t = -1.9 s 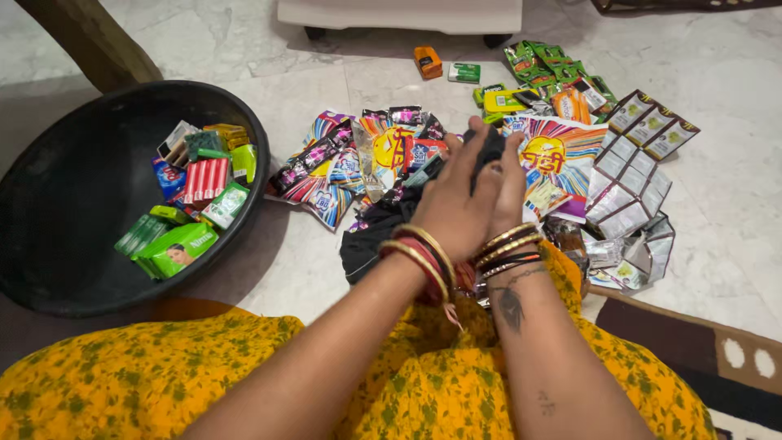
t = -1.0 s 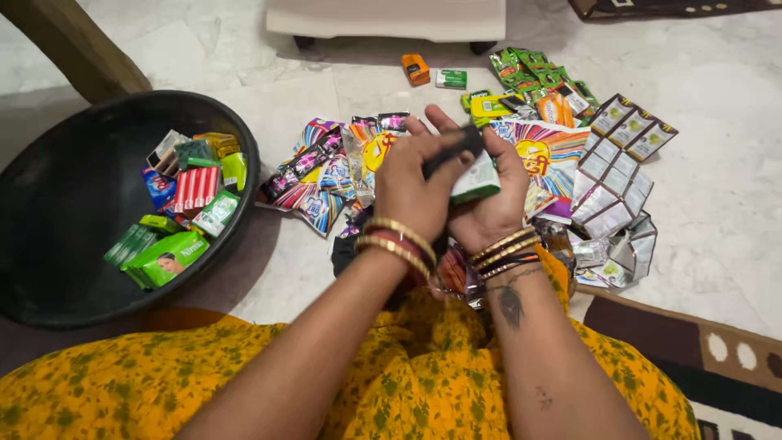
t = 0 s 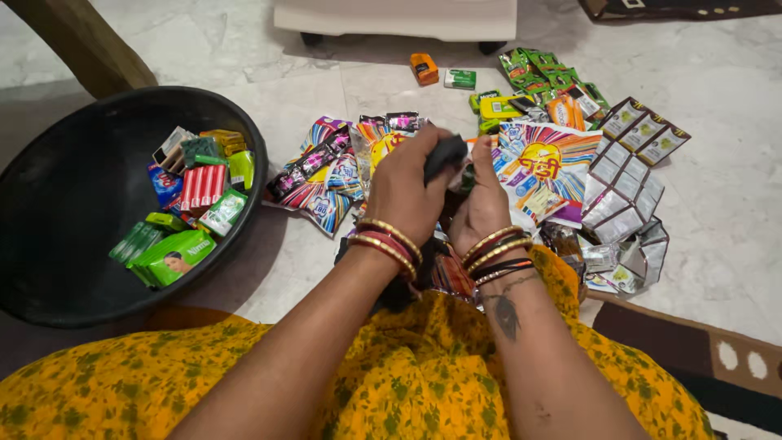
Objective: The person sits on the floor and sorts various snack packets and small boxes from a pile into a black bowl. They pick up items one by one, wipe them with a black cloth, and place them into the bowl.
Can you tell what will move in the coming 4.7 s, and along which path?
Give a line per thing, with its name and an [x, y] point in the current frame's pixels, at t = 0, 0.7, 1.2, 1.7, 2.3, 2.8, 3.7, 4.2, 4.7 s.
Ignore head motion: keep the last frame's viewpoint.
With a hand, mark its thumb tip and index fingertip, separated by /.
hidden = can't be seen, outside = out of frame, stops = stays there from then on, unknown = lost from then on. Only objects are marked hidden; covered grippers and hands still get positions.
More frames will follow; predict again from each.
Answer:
black cloth: [440, 165] [372, 261] [372, 261] [372, 261] [397, 243] [375, 257] [455, 281] [448, 288] [481, 245]
green and white soap packet: [466, 177] [309, 155] [232, 198] [230, 210] stops
teal patterned pack: hidden [435, 179] [433, 177] [433, 185] [440, 179] [456, 149] [485, 179] [474, 176] [499, 174]
left hand: [451, 166]/[445, 141] [330, 172]/[299, 148] [237, 200]/[216, 193] [351, 195]/[347, 169] [387, 187]/[371, 185] [491, 188]/[486, 162] [484, 143]/[478, 123] [468, 130]/[459, 111] [482, 149]/[476, 139]
right hand: [489, 139]/[452, 145] [392, 166]/[385, 165] [396, 194]/[413, 183] [446, 181]/[467, 162] [429, 180]/[440, 166] [535, 145]/[464, 147] [558, 154]/[478, 147] [500, 159]/[472, 138] [519, 143]/[493, 144]

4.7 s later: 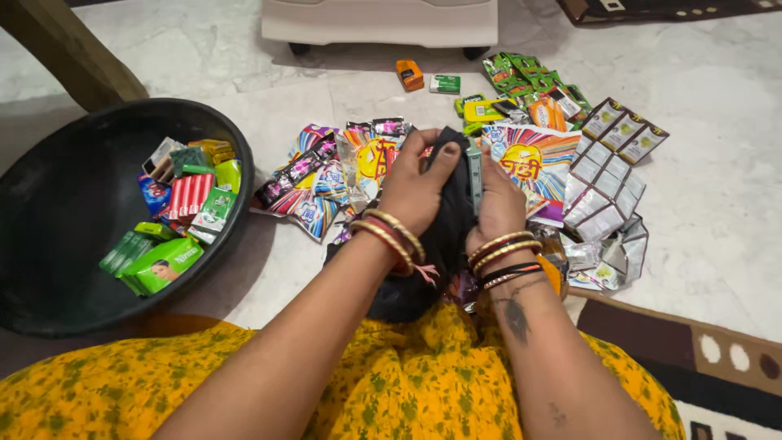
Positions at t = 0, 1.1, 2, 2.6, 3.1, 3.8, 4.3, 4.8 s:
black cloth: [437, 238] [440, 276] [459, 260] [452, 264] [445, 274] [428, 271] [403, 257] [374, 261]
teal patterned pack: [474, 174] [478, 173] [494, 170] [483, 180] [470, 183] [454, 187] [449, 184] [267, 168]
left hand: [455, 149]/[450, 139] [471, 169]/[473, 145] [482, 183]/[477, 159] [473, 189]/[468, 164] [480, 169]/[467, 146] [448, 169]/[436, 144] [404, 193]/[374, 162] [264, 176]/[253, 156]
right hand: [491, 143]/[468, 144] [516, 148]/[472, 129] [523, 136]/[496, 142] [507, 139]/[479, 144] [481, 157]/[472, 140] [468, 175]/[456, 169] [456, 175]/[464, 173] [311, 184]/[315, 174]

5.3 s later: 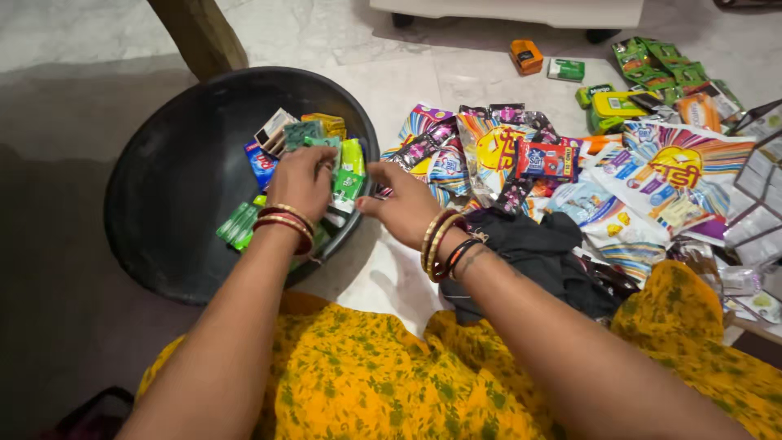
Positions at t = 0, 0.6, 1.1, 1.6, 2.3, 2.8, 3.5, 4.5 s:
black cloth: [538, 259] [538, 259] [539, 262] [587, 251] [677, 312] [671, 302] [636, 293] [729, 293]
red and blue detergent bar: [545, 160] [538, 151] [531, 158] [578, 172] [711, 219] [695, 219] [674, 218] hidden
black and pink sachet strip: [511, 117] [511, 117] [511, 117] [535, 152] [525, 196] [521, 191] hidden [567, 163]
left hand: [327, 165]/[332, 154] [484, 189]/[490, 174] [512, 211]/[505, 208] [534, 119]/[512, 114] [676, 166]/[689, 134] [678, 163]/[687, 123] [649, 140]/[639, 90] [685, 186]/[679, 163]
right hand: [360, 204]/[372, 170] [532, 183]/[545, 163] [530, 187]/[534, 140] [561, 153]/[553, 147] [776, 163]/[652, 142] [781, 155]/[648, 131] [686, 158]/[625, 138] [730, 157]/[663, 152]

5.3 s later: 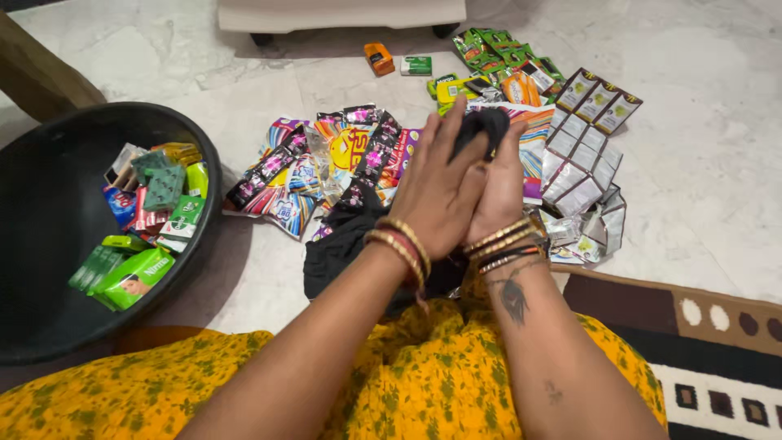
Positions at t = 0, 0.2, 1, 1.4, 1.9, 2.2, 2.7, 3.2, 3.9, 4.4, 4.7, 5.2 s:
black cloth: [354, 238] [406, 268] [350, 244] [350, 243] [353, 247] [362, 250] [353, 248] [411, 273] [408, 258] [386, 263] stops
red and blue detergent bar: hidden hidden [423, 137] [482, 151] [486, 151] [487, 129] [483, 145] [479, 162] [466, 151] [360, 175] [176, 139] [198, 161]
left hand: [478, 173]/[483, 137] [474, 137]/[470, 102] [448, 151]/[403, 134] [465, 138]/[433, 107] [479, 134]/[470, 85] [500, 208]/[513, 152] [485, 156]/[494, 110] [473, 139]/[487, 100] [405, 182]/[411, 165] [355, 165]/[356, 170] [178, 139]/[165, 127] [217, 176]/[177, 141]
right hand: [525, 124]/[456, 114] [525, 119]/[432, 109] [486, 123]/[456, 105] [537, 123]/[465, 107] [546, 121]/[458, 105] [566, 135]/[486, 109] [554, 121]/[462, 112] [543, 121]/[474, 106] [528, 109]/[464, 111] [407, 122]/[370, 131] [354, 140]/[328, 165] [353, 133]/[333, 158]

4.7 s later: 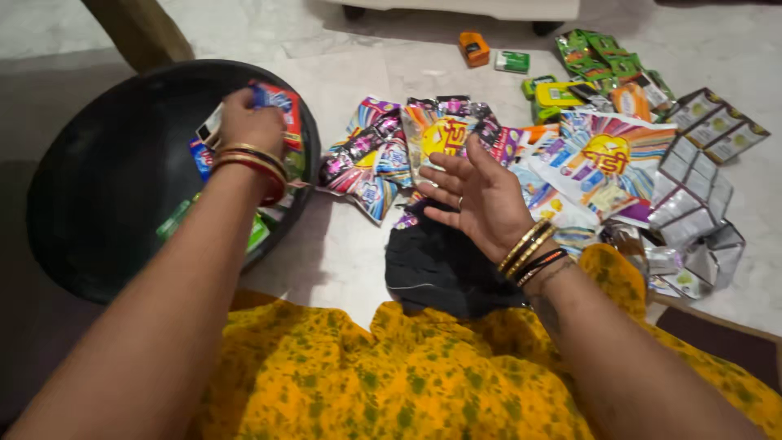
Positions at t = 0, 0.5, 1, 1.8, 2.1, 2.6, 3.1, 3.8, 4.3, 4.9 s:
red and blue detergent bar: [279, 114] [292, 138] [285, 157] stops
small orange box: [474, 49] [474, 49] [474, 49] [474, 49] [480, 37] [478, 57] hidden hidden [395, 177] [395, 177]
small green and white soap bar: [512, 61] [512, 61] [512, 61] [512, 61] [512, 61] [512, 79] [493, 78] [431, 139] [420, 150] [420, 150]
yellow dish soap tub: [560, 95] [560, 95] [560, 95] [562, 91] [550, 91] [534, 99] [559, 91] [464, 169] [473, 200] [473, 200]
lime green soap bar: [538, 86] [538, 86] [538, 86] [538, 86] [543, 80] [525, 90] [518, 81] [458, 132] hidden hidden
lime green soap bar: [546, 114] [546, 114] [546, 114] [546, 114] [546, 114] [526, 109] [523, 118] [430, 195] hidden hidden
left hand: [275, 114]/[262, 100] [302, 155]/[268, 115] [452, 135]/[434, 92] [537, 130]/[522, 64] [504, 93]/[508, 37] [507, 100]/[502, 72] [497, 101]/[478, 86] [434, 160]/[423, 136] [511, 120]/[516, 118] [508, 136]/[488, 132]
right hand: [477, 138]/[428, 159] [470, 129]/[431, 152] [662, 95]/[595, 113] [554, 111]/[568, 66] [531, 142]/[536, 82] [524, 141]/[525, 92] [531, 128]/[519, 102] [448, 198]/[462, 138] [525, 148]/[524, 123] [531, 153]/[532, 148]

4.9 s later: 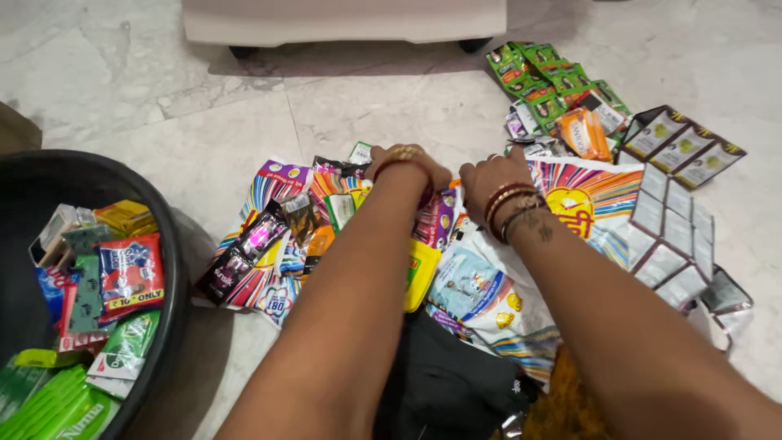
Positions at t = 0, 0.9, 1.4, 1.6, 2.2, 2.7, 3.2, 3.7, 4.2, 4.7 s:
black cloth: [450, 385] [450, 385] [450, 385] [450, 385] [450, 385] [450, 385] [439, 420] outside outside [492, 415]
blue detergent bar: hidden hidden hidden [458, 194] [454, 204] [501, 205] [629, 345] [628, 321] [627, 292] [677, 363]
black and pink sachet strip: hidden [412, 185] [402, 177] [399, 174] [389, 166] [412, 193] stops
left hand: [443, 179]/[421, 172] [451, 251]/[453, 235] [441, 222]/[460, 184] [435, 217]/[456, 208] [441, 211]/[453, 208] [423, 251]/[429, 219] [440, 327]/[423, 317] [691, 321]/[674, 265] [654, 356]/[684, 278] [535, 268]/[518, 202]
right hand: [474, 191]/[476, 183] [482, 266]/[472, 221] [483, 197]/[469, 186] [464, 186]/[454, 166] [461, 202]/[459, 184] [497, 198]/[538, 187] [636, 256]/[616, 245] [606, 243]/[540, 221] [642, 221]/[599, 220] [724, 235]/[603, 176]

